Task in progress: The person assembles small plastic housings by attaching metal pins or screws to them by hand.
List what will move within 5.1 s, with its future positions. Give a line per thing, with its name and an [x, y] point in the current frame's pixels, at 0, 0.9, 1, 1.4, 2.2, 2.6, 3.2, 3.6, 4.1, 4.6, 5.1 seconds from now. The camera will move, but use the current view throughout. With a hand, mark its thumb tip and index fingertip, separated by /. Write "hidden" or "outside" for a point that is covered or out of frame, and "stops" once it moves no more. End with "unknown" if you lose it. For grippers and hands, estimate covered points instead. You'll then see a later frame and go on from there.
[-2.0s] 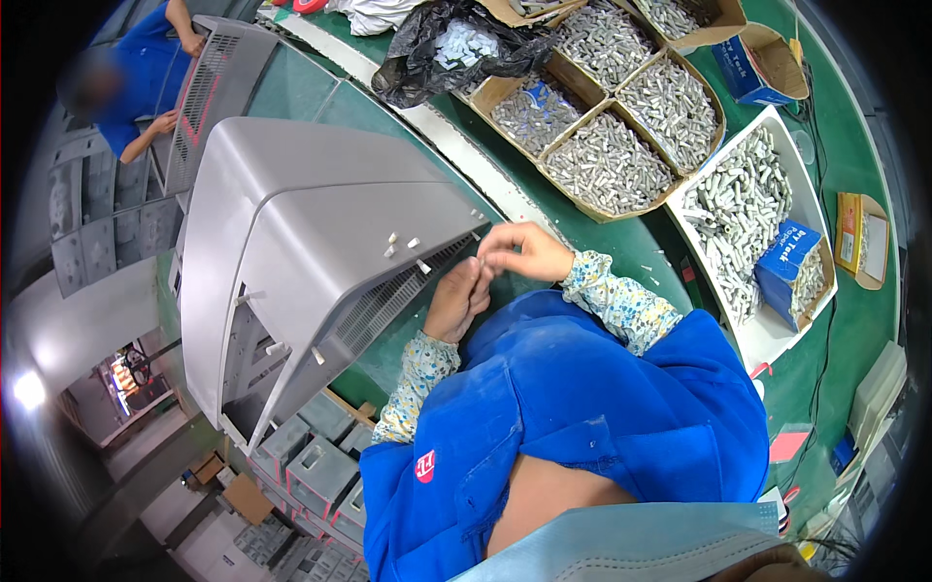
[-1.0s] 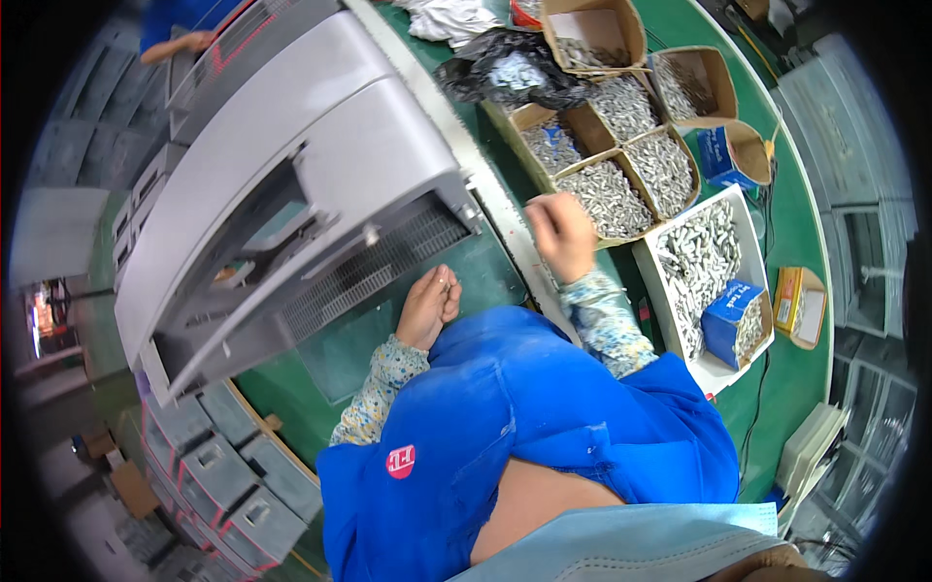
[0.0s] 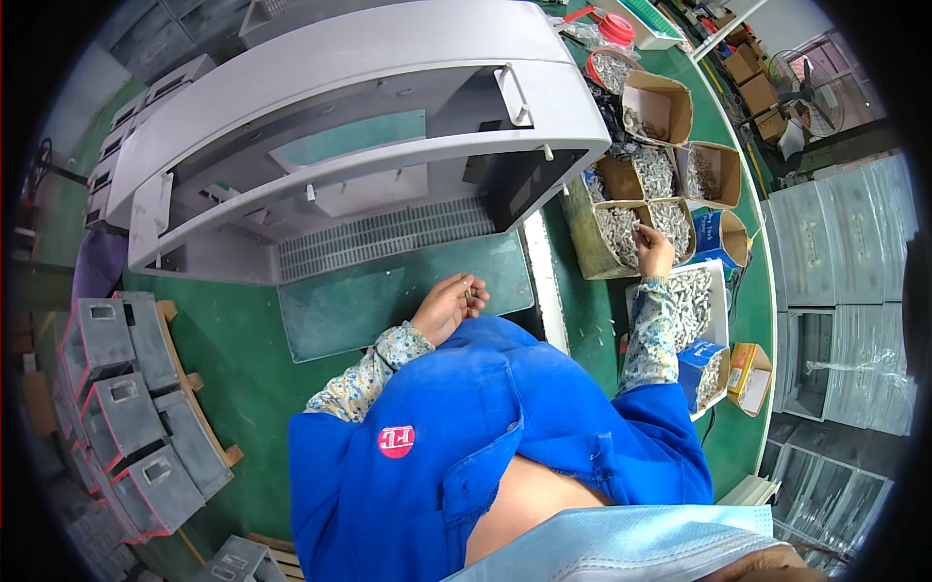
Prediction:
handful of small pins: [641, 236] [454, 291] [455, 290] [455, 300] [430, 305] [418, 313] [414, 311] [409, 320] [350, 330] [298, 339] [273, 346]
small white pin: hidden hidden hidden hidden [460, 275] [477, 243] [474, 243] [479, 241] hidden hidden hidden
small white pin: hidden hidden hidden hidden hidden hidden hidden [405, 289] [384, 306] [387, 264] [391, 260]
left hand: [466, 276]/[480, 286] [442, 271]/[465, 270] [444, 271]/[466, 269] [452, 286]/[467, 279] [430, 292]/[442, 284] [419, 297]/[426, 290] [411, 297]/[419, 292] [405, 297]/[419, 297] [390, 310]/[397, 324] [299, 319]/[310, 331] [275, 323]/[287, 335]
right hand: [636, 234]/[641, 225] [480, 284]/[472, 274] [478, 281]/[473, 272] [476, 295]/[479, 287] [470, 273]/[468, 273] [483, 244]/[476, 248] [476, 241]/[468, 247] [477, 244]/[481, 246] [420, 296]/[418, 282] [403, 263]/[410, 265] [409, 263]/[415, 265]

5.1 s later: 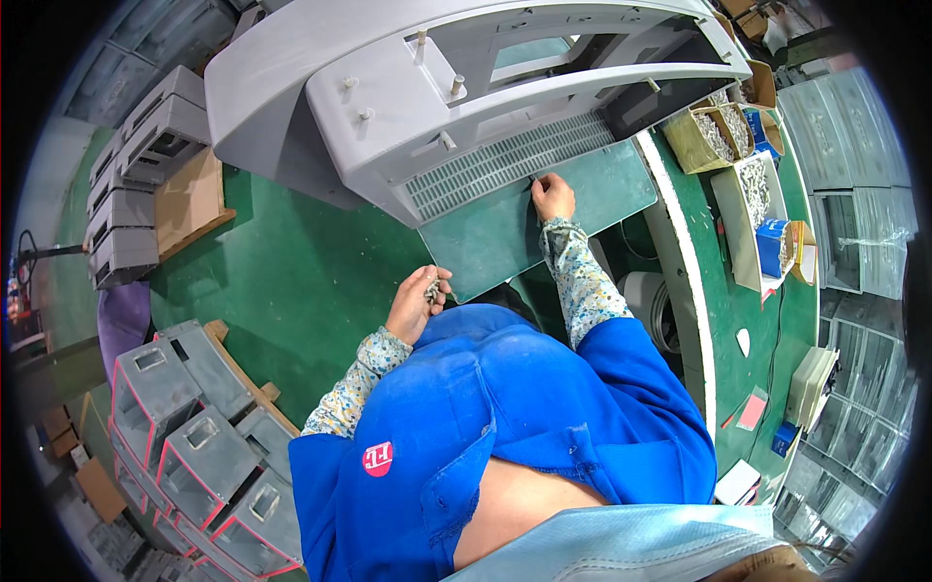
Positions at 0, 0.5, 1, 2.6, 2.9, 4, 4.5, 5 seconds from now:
handful of small pins: [433, 292] [443, 284] hidden hidden [394, 286] [382, 268] [379, 279] [386, 279]
small white pin: hidden hidden hidden [410, 273] [427, 224] [411, 213] [405, 198] hidden
left hand: [431, 266]/[447, 275] [443, 255]/[457, 267] [457, 300]/[451, 317] [418, 273]/[413, 287] [394, 264]/[406, 265] [378, 241]/[399, 243] [383, 244]/[393, 241] [387, 265]/[407, 253]
right hand: [536, 182]/[539, 183] [534, 181]/[541, 180] [463, 299]/[452, 292] [426, 277]/[419, 266] [426, 232]/[430, 234] [420, 217]/[421, 211] [413, 199]/[423, 206] [402, 281]/[398, 270]

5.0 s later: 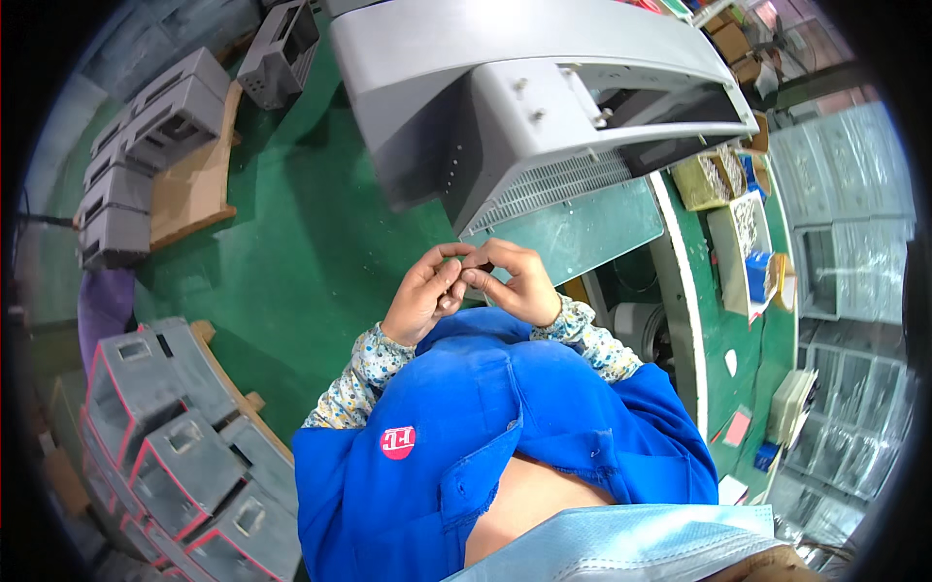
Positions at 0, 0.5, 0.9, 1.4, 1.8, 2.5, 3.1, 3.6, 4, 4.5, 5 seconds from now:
handful of small pins: [440, 279] [447, 280] [445, 259] hidden hidden hidden hidden hidden hidden hidden hidden
left hand: [454, 262]/[470, 254] [437, 260]/[447, 247] [430, 234]/[442, 227] [424, 210]/[434, 206] [399, 210]/[411, 195] [429, 217]/[442, 208] [385, 217]/[404, 215] [430, 226]/[446, 215] [425, 223]/[434, 216] [359, 259]/[362, 233] [404, 268]/[412, 257]
right hand: [471, 277]/[468, 267] [486, 146]/[480, 147] [495, 148]/[497, 151] [495, 151]/[493, 147] [427, 199]/[415, 192] [486, 166]/[488, 169] [422, 230]/[424, 211] [500, 148]/[490, 155] [501, 144]/[498, 145] [383, 266]/[372, 252] [468, 189]/[464, 193]

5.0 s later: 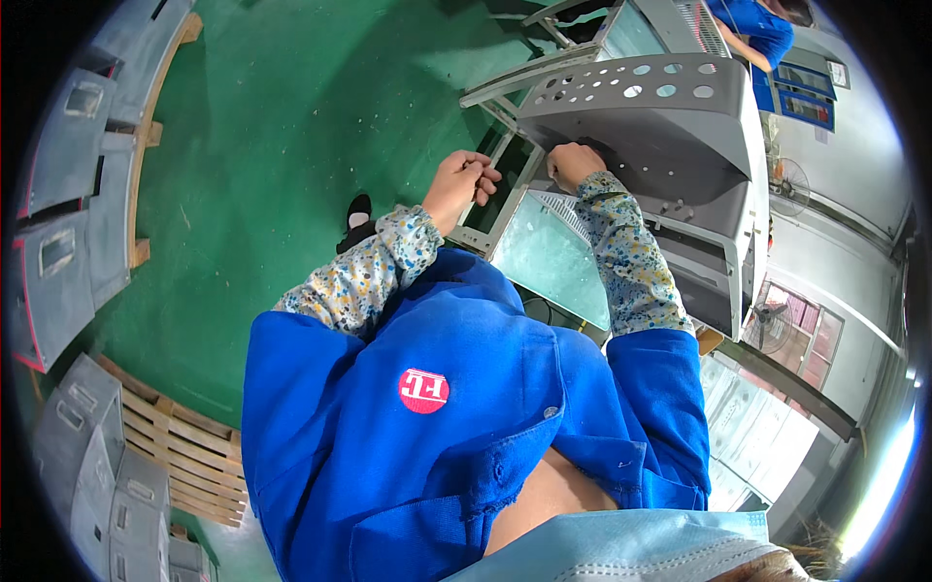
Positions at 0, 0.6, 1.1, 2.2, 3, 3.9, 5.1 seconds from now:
left hand: [479, 162]/[489, 162] [504, 159]/[508, 164] [492, 134]/[501, 149] [500, 157]/[511, 165] [493, 161]/[502, 172] [487, 158]/[490, 168] [451, 155]/[453, 162]
right hand: [562, 172]/[554, 169] [551, 171]/[549, 171] [507, 146]/[505, 139] [540, 172]/[538, 173] [540, 174]/[540, 176] [545, 163]/[544, 163] [489, 150]/[490, 143]

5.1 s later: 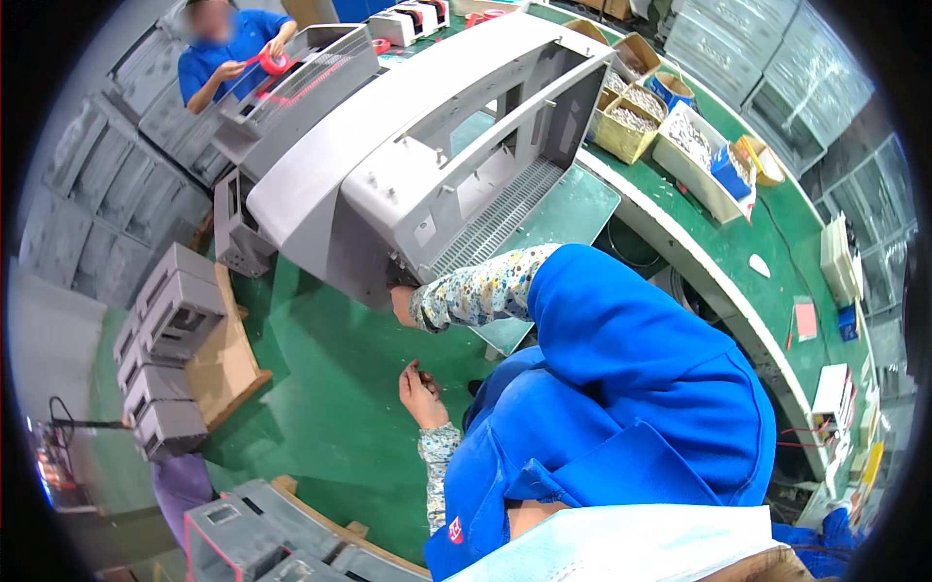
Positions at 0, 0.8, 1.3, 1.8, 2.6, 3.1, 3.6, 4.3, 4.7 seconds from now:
handful of small pins: [428, 383] [520, 273] [603, 170] hidden hidden hidden hidden hidden hidden
left hand: [409, 368]/[417, 363] [505, 260]/[508, 252] [557, 196]/[556, 191] [570, 205]/[568, 203] [568, 218]/[560, 218] [574, 220]/[567, 220] [580, 229]/[574, 227] [548, 352]/[541, 344] [510, 421]/[507, 414]
right hand: [417, 318]/[414, 312] [503, 259]/[496, 268] [603, 154]/[594, 159] [636, 116]/[636, 108] [606, 199]/[604, 187] [607, 199]/[606, 186] [607, 196]/[605, 185] [594, 244]/[591, 226] [547, 310]/[540, 298]

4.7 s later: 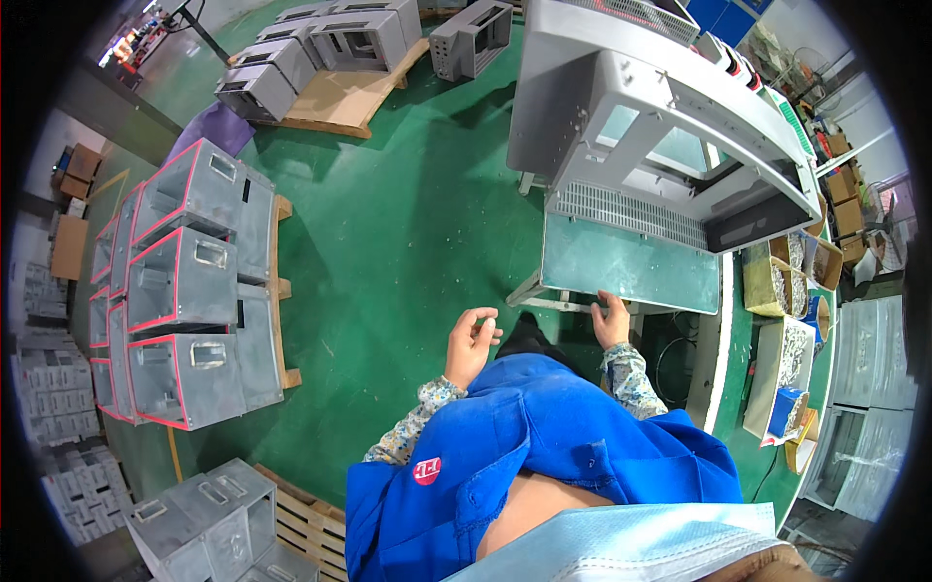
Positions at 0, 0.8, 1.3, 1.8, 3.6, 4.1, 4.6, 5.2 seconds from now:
large gray housing: [655, 138] [655, 138] [654, 134] [634, 140] [344, 88] [335, 87] stops
left hand: [491, 321]/[495, 316] [523, 234]/[532, 235] [645, 214]/[659, 207] [687, 167]/[702, 166] [306, 76]/[314, 80] [308, 84]/[312, 88] stops
right hand: [595, 306]/[601, 293] [762, 258]/[766, 249] [803, 181]/[807, 162] [731, 92]/[732, 97] [364, 28]/[376, 36] [358, 40]/[365, 46] [362, 49]/[367, 56] [363, 52]/[367, 54]

